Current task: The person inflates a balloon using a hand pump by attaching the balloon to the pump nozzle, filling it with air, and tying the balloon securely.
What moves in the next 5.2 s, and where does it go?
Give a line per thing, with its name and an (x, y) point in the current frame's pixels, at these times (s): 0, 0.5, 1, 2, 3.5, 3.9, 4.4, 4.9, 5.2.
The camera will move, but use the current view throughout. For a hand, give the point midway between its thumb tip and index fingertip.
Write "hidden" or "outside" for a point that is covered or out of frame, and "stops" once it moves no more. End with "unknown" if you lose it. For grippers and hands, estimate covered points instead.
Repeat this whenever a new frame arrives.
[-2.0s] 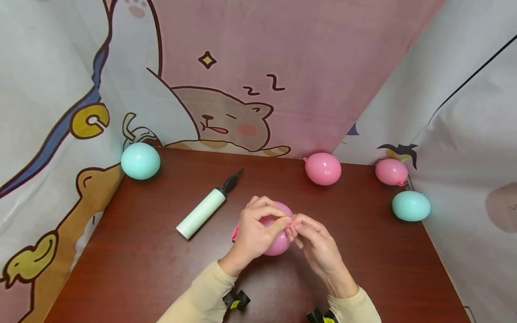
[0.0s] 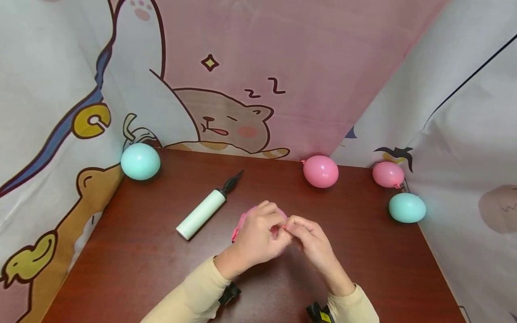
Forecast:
pink balloon: (267, 231) (268, 244) (268, 244) (269, 245) (271, 242) (280, 211) (288, 204) stops
left hand: (287, 231) (289, 228) (288, 229) (292, 230) (284, 238) (277, 242) (280, 231) (280, 232) (274, 237)

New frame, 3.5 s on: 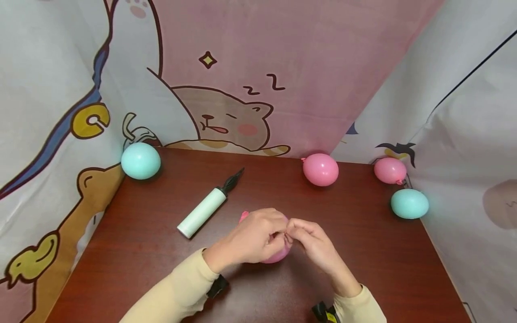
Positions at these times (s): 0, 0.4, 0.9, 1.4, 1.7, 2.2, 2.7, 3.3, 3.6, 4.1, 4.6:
pink balloon: (271, 240) (280, 209) (287, 202) (290, 202) (290, 201) (297, 202) (294, 216) (276, 233) (273, 235) (270, 239) (274, 231)
left hand: (284, 237) (277, 241) (280, 229) (280, 230) (274, 236) (272, 241) (280, 233) (286, 219) (279, 221) (275, 224) (284, 226)
right hand: (295, 236) (293, 228) (288, 227) (285, 227) (285, 227) (289, 228) (290, 227) (285, 230) (284, 231) (283, 228) (293, 228)

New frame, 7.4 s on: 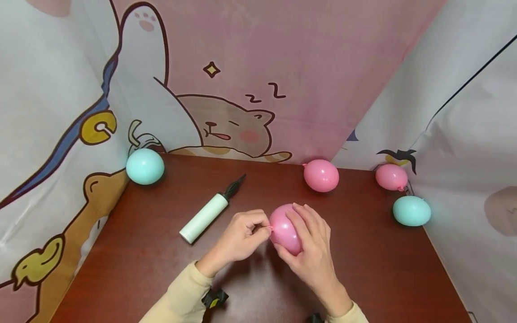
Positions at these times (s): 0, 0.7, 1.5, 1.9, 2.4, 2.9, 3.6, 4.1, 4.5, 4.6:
pink balloon: (291, 229) (305, 215) (323, 219) (336, 218) (352, 209) (357, 198) stops
pink balloon: (245, 236) (245, 236) (245, 236) (245, 236) (245, 236) (245, 236) (245, 236) (250, 239) (260, 228) (266, 226)
left hand: (274, 233) (274, 236) (249, 228) (232, 212) (225, 200) (223, 201) (223, 208) (230, 209) (233, 211) (233, 212)
right hand: (287, 227) (297, 229) (312, 227) (329, 216) (352, 207) (342, 208) (256, 231) (259, 229) (272, 230) (276, 232)

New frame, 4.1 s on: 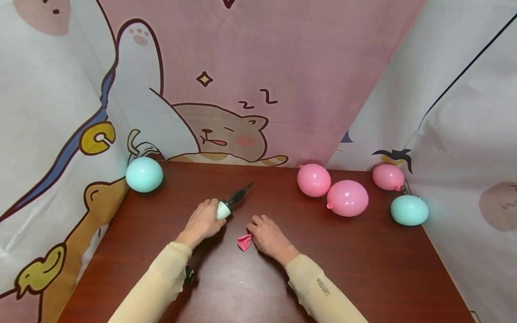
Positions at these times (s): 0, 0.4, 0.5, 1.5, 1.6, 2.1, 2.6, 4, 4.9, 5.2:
mint hand pump with black nozzle: (212, 218) (215, 219) (215, 219) (237, 238) (239, 240) (241, 242) (242, 241) (251, 247) stops
pink balloon: (245, 241) (255, 230) (260, 228) (297, 216) (297, 210) (298, 209) (294, 208) (297, 202) (333, 176) (326, 182)
left hand: (227, 213) (230, 215) (230, 216) (253, 236) (255, 239) (258, 242) (260, 240) (268, 240) (263, 252) (265, 251)
right hand: (256, 232) (269, 233) (273, 234) (301, 210) (303, 208) (303, 204) (301, 205) (293, 200) (329, 187) (321, 191)

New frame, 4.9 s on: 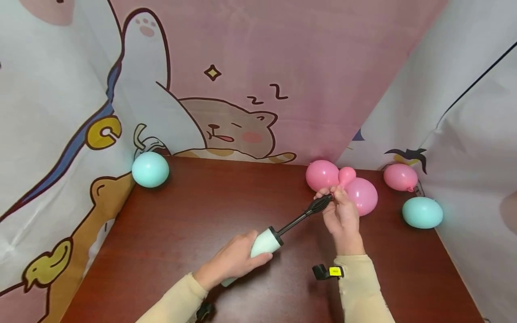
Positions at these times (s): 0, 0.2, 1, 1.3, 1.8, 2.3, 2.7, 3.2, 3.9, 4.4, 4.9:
mint hand pump with black nozzle: (258, 249) (260, 249) (269, 251) (271, 248) (269, 246) (262, 252) (270, 249) (264, 247) (266, 247) (267, 250) (260, 252)
pink balloon: (347, 177) (339, 183) (350, 179) (333, 182) (332, 182) (341, 180) (348, 179) (331, 188) (338, 183) (348, 187) (387, 178)
left hand: (270, 253) (273, 252) (283, 253) (283, 249) (282, 248) (277, 255) (281, 253) (276, 251) (280, 250) (279, 255) (273, 257)
right hand: (340, 188) (332, 192) (343, 193) (329, 197) (328, 199) unknown

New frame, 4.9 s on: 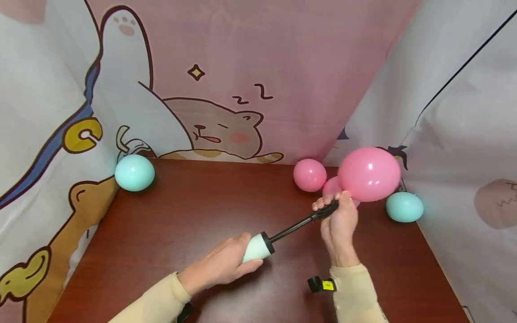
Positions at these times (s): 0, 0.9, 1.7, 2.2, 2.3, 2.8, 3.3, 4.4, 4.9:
mint hand pump with black nozzle: (248, 252) (256, 260) (219, 246) (200, 220) (200, 218) (194, 212) (191, 209) stops
pink balloon: (369, 174) (319, 187) (326, 189) (310, 195) (309, 197) (300, 195) (297, 194) (275, 196) (274, 198)
left hand: (261, 256) (276, 255) (237, 232) (214, 205) (212, 202) (205, 197) (208, 192) (282, 230) (279, 231)
right hand: (343, 195) (307, 212) (321, 220) (311, 228) (309, 228) (301, 226) (299, 227) (277, 230) (267, 238)

